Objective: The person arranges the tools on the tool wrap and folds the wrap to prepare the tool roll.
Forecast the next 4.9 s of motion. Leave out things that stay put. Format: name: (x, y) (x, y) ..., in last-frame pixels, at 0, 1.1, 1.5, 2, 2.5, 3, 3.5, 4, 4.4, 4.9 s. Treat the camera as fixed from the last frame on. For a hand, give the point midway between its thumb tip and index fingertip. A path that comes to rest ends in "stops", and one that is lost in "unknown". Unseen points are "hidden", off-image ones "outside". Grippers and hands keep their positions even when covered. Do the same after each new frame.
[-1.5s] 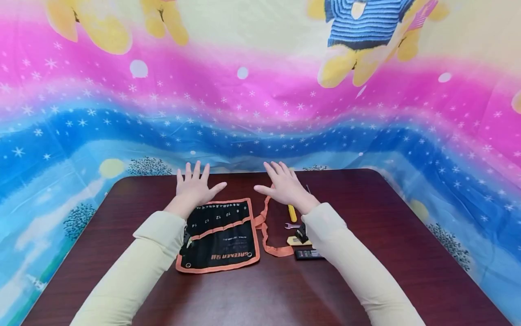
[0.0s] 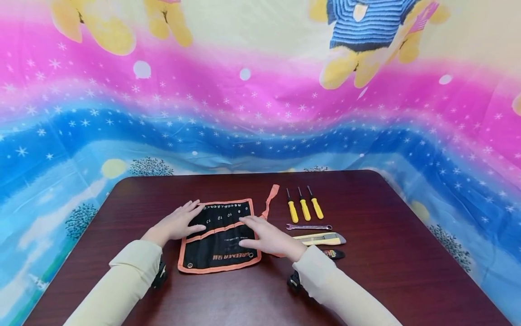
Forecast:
left hand: (206, 216) (202, 227) (198, 231) (195, 235) (196, 235) (195, 239) (200, 248) (209, 245) (209, 248) unknown
right hand: (242, 231) (248, 252) (246, 244) (247, 239) (249, 237) (250, 231) (252, 229) (256, 232) (257, 232) (257, 227)

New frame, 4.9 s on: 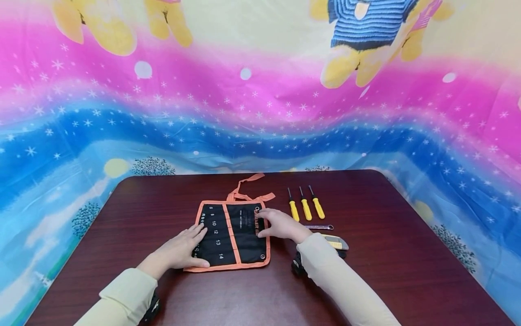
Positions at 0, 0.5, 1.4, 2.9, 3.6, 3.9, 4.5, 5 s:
black spare blade case: (341, 254) (341, 254) (341, 254) (320, 256) (319, 257) (315, 253) (296, 243) (278, 241)
right hand: (258, 227) (272, 219) (306, 228) (330, 257) (331, 260) (327, 256) (306, 245) (288, 243)

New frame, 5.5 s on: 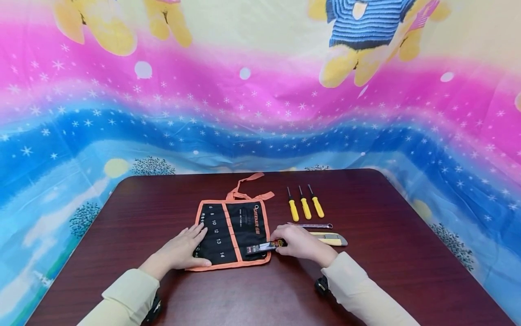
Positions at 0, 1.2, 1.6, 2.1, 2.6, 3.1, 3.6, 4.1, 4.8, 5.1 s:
black spare blade case: (266, 246) (260, 246) (261, 243) (260, 247) (260, 249) (256, 252) (250, 252) (250, 249) (247, 252) (244, 252)
right hand: (275, 248) (268, 247) (269, 245) (268, 251) (269, 252) (260, 253) (254, 255) (253, 252) (246, 256) (243, 254)

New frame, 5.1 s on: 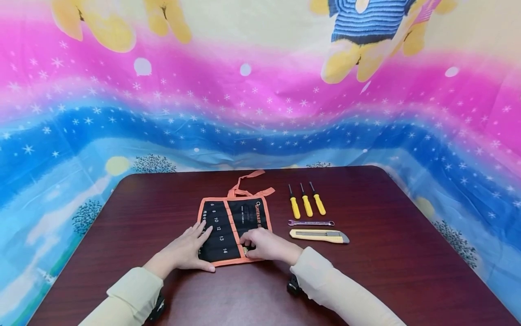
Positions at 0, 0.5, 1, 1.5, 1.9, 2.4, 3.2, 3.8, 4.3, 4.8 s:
right hand: (244, 252) (242, 251) (254, 233) (280, 217) (296, 215) (318, 222) (329, 236) stops

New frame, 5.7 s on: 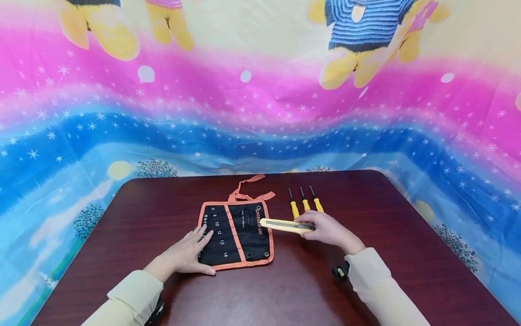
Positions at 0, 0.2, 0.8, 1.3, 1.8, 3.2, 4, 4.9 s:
yellow utility knife: (289, 226) (284, 229) (271, 236) (266, 237) (262, 239) (249, 240) stops
right hand: (300, 231) (295, 233) (282, 239) (278, 239) (271, 240) (247, 243) (261, 224) (301, 211)

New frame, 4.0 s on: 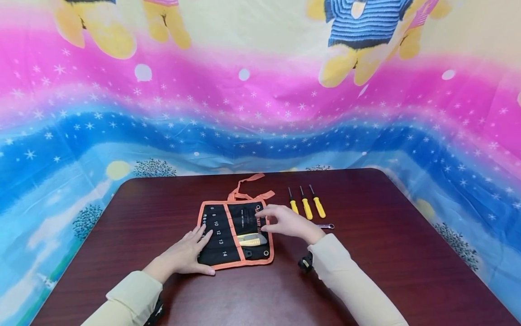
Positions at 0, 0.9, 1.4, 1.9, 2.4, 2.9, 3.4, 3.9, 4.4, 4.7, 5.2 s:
silver combination wrench: (326, 226) (326, 226) (326, 226) (326, 226) (305, 229) (303, 232) (303, 235) (295, 232) (283, 229) (276, 229) (266, 232)
right hand: (261, 223) (301, 211) (318, 217) (323, 224) (324, 228) (324, 231) (324, 233) (317, 229) (305, 225) (298, 224) (286, 226)

